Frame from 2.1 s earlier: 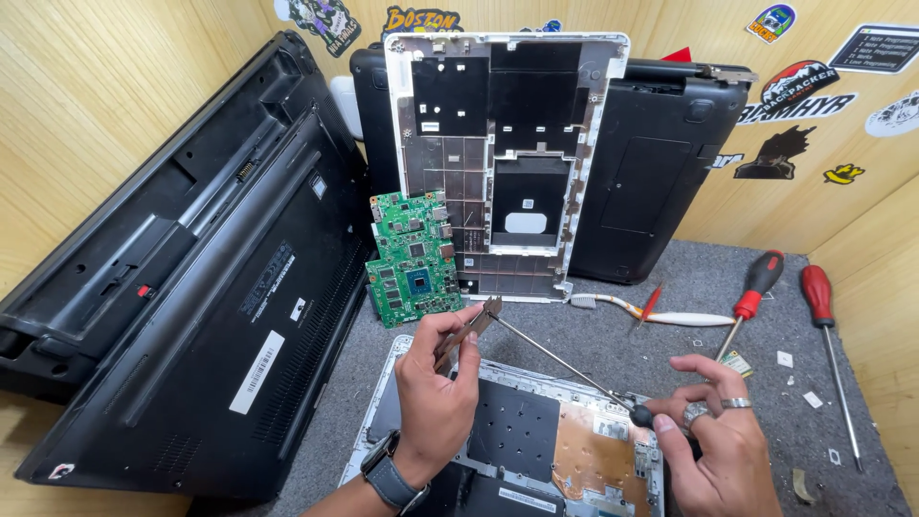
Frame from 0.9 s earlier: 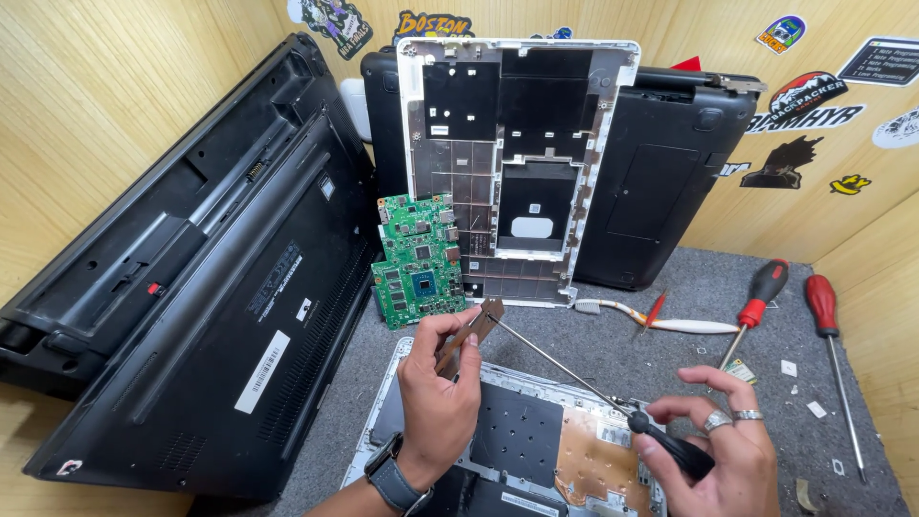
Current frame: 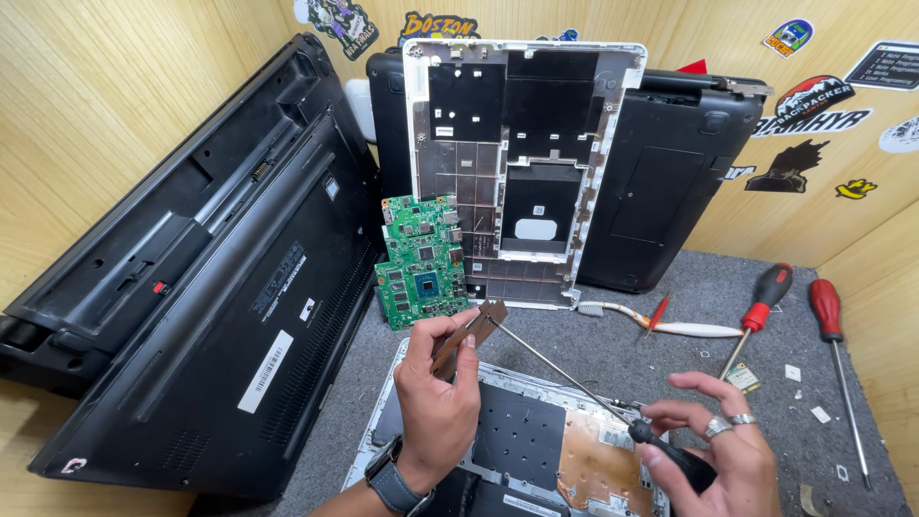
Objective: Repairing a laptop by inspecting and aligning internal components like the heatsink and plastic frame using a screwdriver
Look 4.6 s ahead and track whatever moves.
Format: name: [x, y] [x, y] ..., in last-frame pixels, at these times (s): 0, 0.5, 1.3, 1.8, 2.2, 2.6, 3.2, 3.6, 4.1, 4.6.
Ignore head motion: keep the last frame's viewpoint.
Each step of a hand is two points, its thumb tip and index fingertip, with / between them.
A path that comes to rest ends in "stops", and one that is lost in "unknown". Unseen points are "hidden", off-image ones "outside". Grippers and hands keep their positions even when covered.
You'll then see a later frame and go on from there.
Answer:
black-handled screwdriver: [612, 411] [606, 412] [602, 407] [605, 406] [603, 404] [604, 404] [623, 406] [635, 402] [686, 431] [684, 429]
copper heatsink plate with black backing: [471, 336] [467, 338] [465, 335] [464, 337] [464, 336] [467, 339] [492, 357] [496, 366] [512, 381] [530, 408]
left hand: [469, 341]/[468, 327] [469, 342]/[471, 320] [469, 342]/[471, 327] [467, 342]/[465, 337] [468, 341]/[465, 338] [472, 344]/[471, 343] [490, 358]/[479, 346] [489, 352]/[474, 342] [497, 360]/[507, 363] [526, 395]/[533, 381]
right hand: [646, 443]/[645, 416] [656, 441]/[644, 442] [639, 438]/[651, 426] [641, 434]/[647, 405] [640, 444]/[647, 422] [638, 442]/[655, 434] [653, 435]/[668, 425] [668, 431]/[675, 424] [733, 445]/[735, 431] [734, 445]/[737, 432]

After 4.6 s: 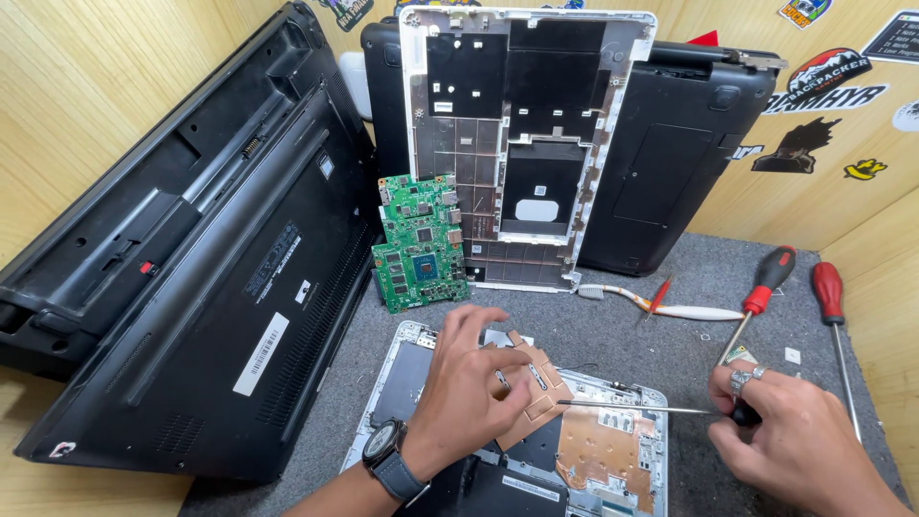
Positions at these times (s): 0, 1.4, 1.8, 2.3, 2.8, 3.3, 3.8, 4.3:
black-handled screwdriver: [684, 411] [666, 373] [688, 402] stops
copper heatsink plate with black backing: [527, 391] [517, 356] [471, 323] [467, 326] [502, 343] [528, 367] [533, 366] [537, 370]
small silver and black metal bracket: hidden hidden [518, 369] [535, 391] [563, 353] [549, 356] [548, 356] hidden
left hand: [523, 377]/[530, 364] [540, 396]/[521, 300] [437, 312]/[486, 265] [424, 316]/[486, 266] [466, 319]/[522, 332] [532, 365]/[550, 356] [535, 366]/[545, 358] [525, 374]/[548, 361]
right hand: [730, 426]/[733, 414] [663, 385]/[669, 367] [524, 402]/[541, 327] [524, 397]/[533, 370] [582, 344]/[571, 315] [561, 350]/[573, 316] [569, 346]/[581, 332] [580, 372]/[595, 363]

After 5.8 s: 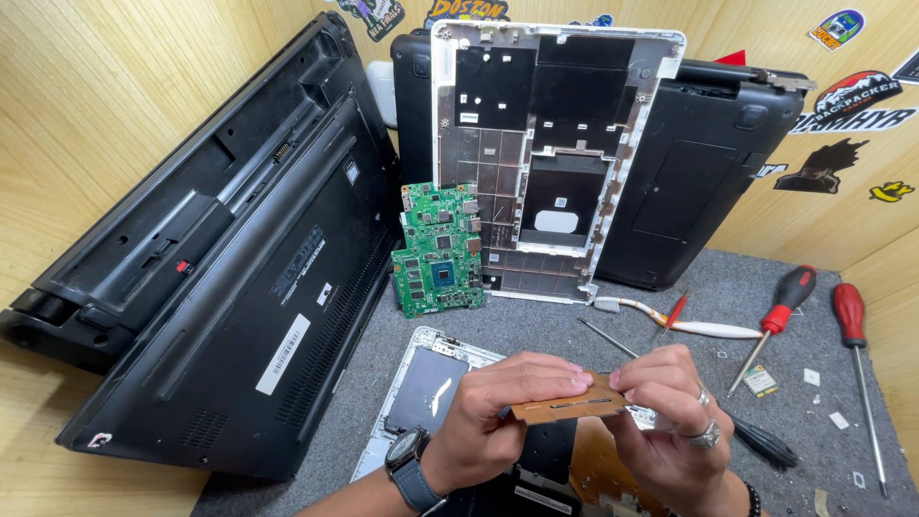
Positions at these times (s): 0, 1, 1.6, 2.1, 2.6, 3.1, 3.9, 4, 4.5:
copper heatsink plate with black backing: [570, 401] [573, 431] [576, 368] [570, 365] [583, 344] [575, 376] [567, 365] [568, 364] [564, 386]
small silver and black metal bracket: hidden hidden hidden hidden [502, 310] [588, 353] [571, 370] [571, 370] hidden
left hand: [534, 409]/[583, 390] [553, 433]/[584, 419] [552, 374]/[566, 362] [544, 373]/[560, 358] [476, 316]/[490, 313] [556, 420]/[579, 378] [552, 371]/[552, 336] [552, 376]/[553, 339] [527, 391]/[551, 379]
right hand: [608, 408]/[633, 399] [619, 456]/[610, 442] [606, 396]/[598, 405] [591, 379]/[589, 346] [613, 352]/[605, 335] [632, 347]/[599, 320] [582, 373]/[587, 332] [582, 373]/[590, 332] [598, 388]/[605, 389]

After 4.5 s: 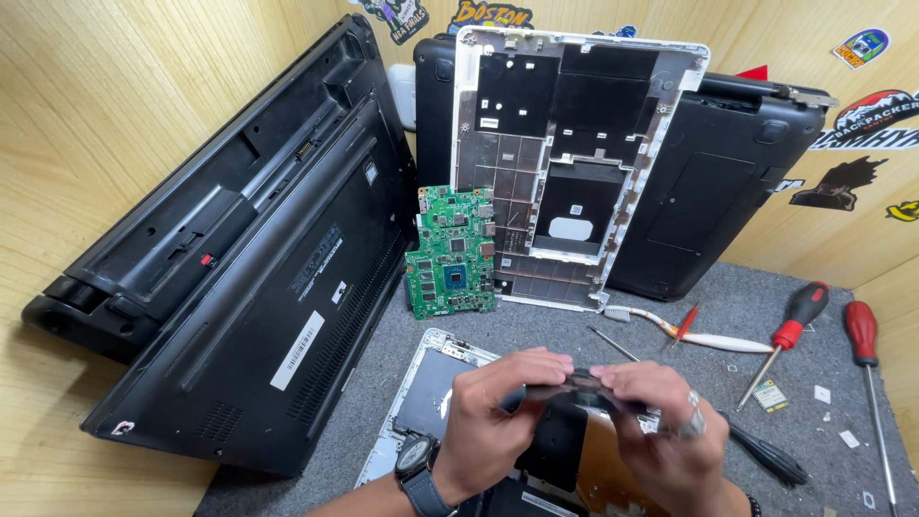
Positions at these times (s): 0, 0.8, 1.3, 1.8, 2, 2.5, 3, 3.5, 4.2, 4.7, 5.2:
copper heatsink plate with black backing: [577, 391] [577, 392] [570, 374] [570, 374] [569, 375] [578, 378] [588, 414] [587, 378] [578, 367] [581, 357] [574, 351]
small silver and black metal bracket: hidden hidden hidden hidden hidden hidden [581, 437] [584, 387] [582, 385] [575, 381] [577, 366]
left hand: [540, 395]/[566, 383] [562, 378]/[556, 379] [553, 365]/[548, 370] [555, 368]/[559, 358] [554, 367]/[556, 361] [559, 378]/[564, 374] [559, 418]/[568, 411] [537, 395]/[553, 301] [557, 419]/[568, 321] [555, 415]/[559, 313] [548, 388]/[546, 313]
right hand: [611, 394]/[618, 395] [620, 401]/[616, 396] [601, 383]/[597, 379] [601, 383]/[598, 374] [600, 386]/[601, 371] [615, 384]/[611, 379] [635, 453]/[624, 428] [645, 412]/[623, 396] [575, 425]/[604, 359] [594, 413]/[582, 373] [587, 390]/[575, 367]

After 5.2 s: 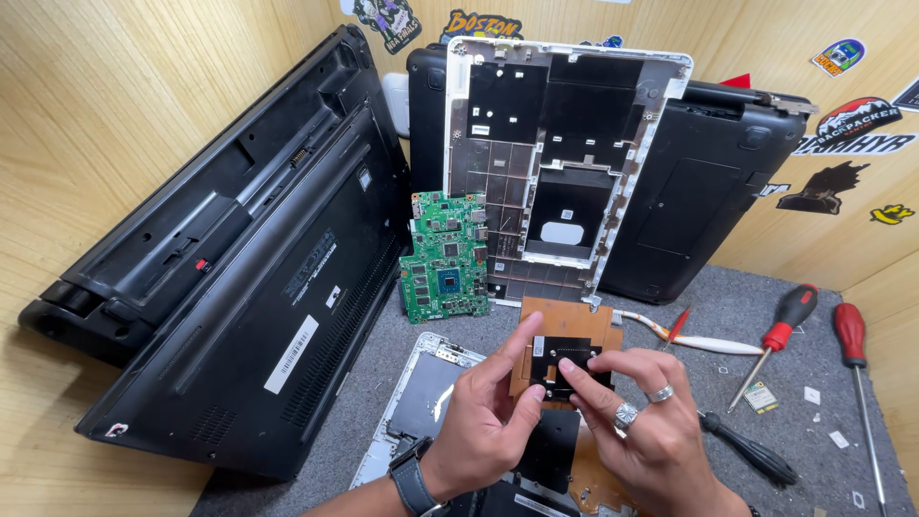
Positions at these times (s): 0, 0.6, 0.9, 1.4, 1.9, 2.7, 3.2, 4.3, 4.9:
copper heatsink plate with black backing: [566, 353] [556, 413] [564, 396] [540, 372] [542, 368] [540, 372] [558, 369] [568, 369] [559, 368]
small silver and black metal bracket: [569, 368] [589, 355] [600, 349] [617, 339] [556, 366] [553, 350] [555, 362] [565, 356] [565, 364]
left hand: [540, 390]/[537, 316] [535, 378]/[542, 334] [501, 326]/[555, 364] [514, 334]/[543, 333] [540, 359]/[541, 356] [521, 335]/[520, 367] [544, 376]/[558, 352] [540, 368]/[549, 375] [554, 376]/[554, 364]
right hand: [579, 392]/[566, 369] [614, 425]/[615, 420] [631, 416]/[623, 411] [656, 360]/[654, 376] [622, 369]/[594, 367] [595, 397]/[574, 384] [599, 370]/[603, 334] [600, 377]/[614, 367] [602, 379]/[608, 359]

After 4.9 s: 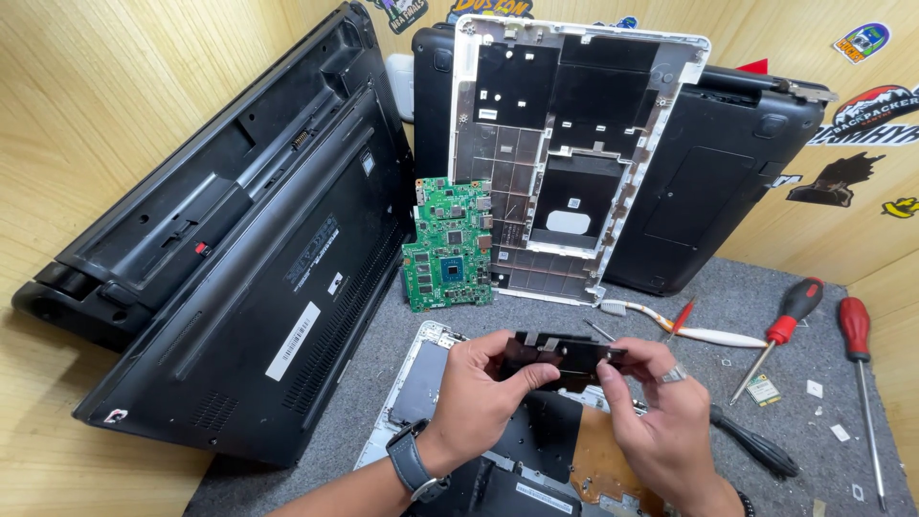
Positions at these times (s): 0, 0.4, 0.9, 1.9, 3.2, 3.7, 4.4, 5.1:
copper heatsink plate with black backing: [563, 359] [570, 362] [585, 390] [559, 342] [578, 396] [545, 345] [566, 354] [566, 356]
small silver and black metal bracket: [569, 355] [573, 346] [570, 352] [564, 365] hidden [628, 325] [571, 373] [569, 376]
left hand: [558, 366]/[558, 354] [554, 367]/[565, 365] [504, 346]/[573, 340] [543, 343]/[561, 329] [558, 381]/[567, 380] [515, 323]/[538, 343] [562, 371]/[540, 383] [560, 369]/[559, 363]
right hand: [606, 370]/[612, 351] [606, 360]/[607, 360] [612, 437]/[611, 418] [614, 394]/[587, 376] [624, 413]/[625, 388] [663, 346]/[673, 338] [594, 385]/[613, 333] [584, 383]/[599, 390]

